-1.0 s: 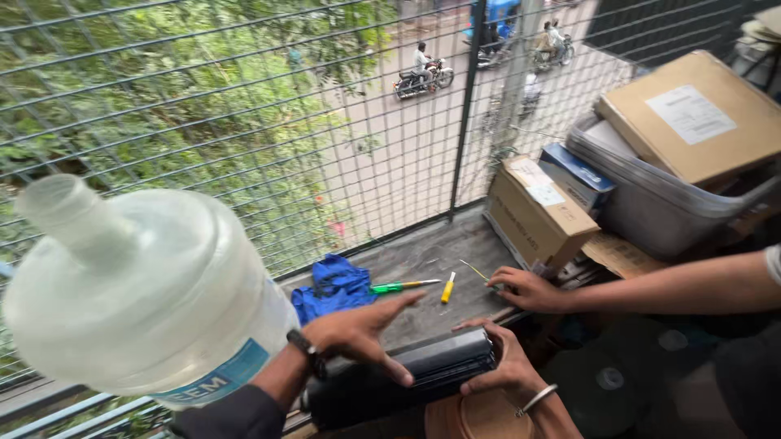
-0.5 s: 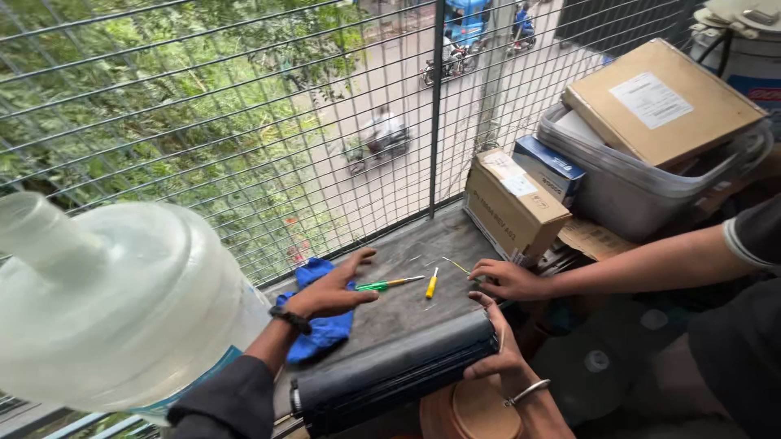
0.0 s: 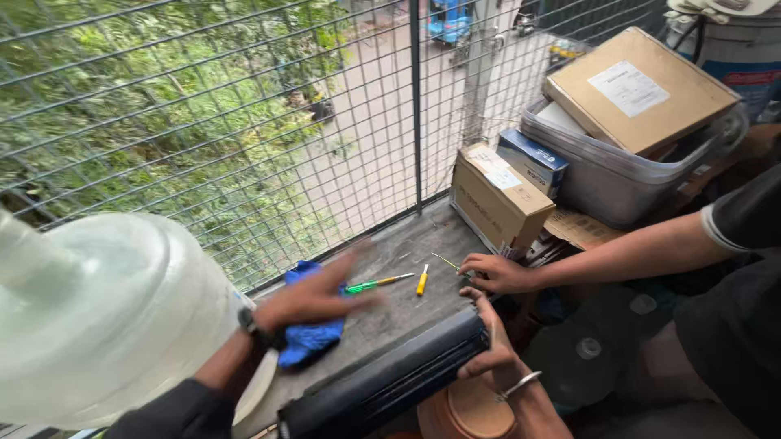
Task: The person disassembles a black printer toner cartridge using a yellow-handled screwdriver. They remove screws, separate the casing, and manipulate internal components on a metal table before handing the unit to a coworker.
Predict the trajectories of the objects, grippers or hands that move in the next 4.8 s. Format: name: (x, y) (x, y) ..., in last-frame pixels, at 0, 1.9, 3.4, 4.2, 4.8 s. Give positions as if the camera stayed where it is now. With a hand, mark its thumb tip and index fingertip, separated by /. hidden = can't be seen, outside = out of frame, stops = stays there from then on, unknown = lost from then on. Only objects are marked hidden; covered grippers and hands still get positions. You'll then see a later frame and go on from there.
black toner cartridge: (388, 380) (451, 308) (437, 160) (460, 132) (478, 147)
left hand: (371, 304)/(365, 242) (487, 301)/(488, 317) (410, 123)/(480, 140) (466, 126)/(464, 118) (485, 137)/(483, 128)
right hand: (468, 368)/(455, 288) (480, 286)/(467, 274) (468, 288)/(459, 282) (466, 289)/(457, 281) (451, 290)/(437, 274)

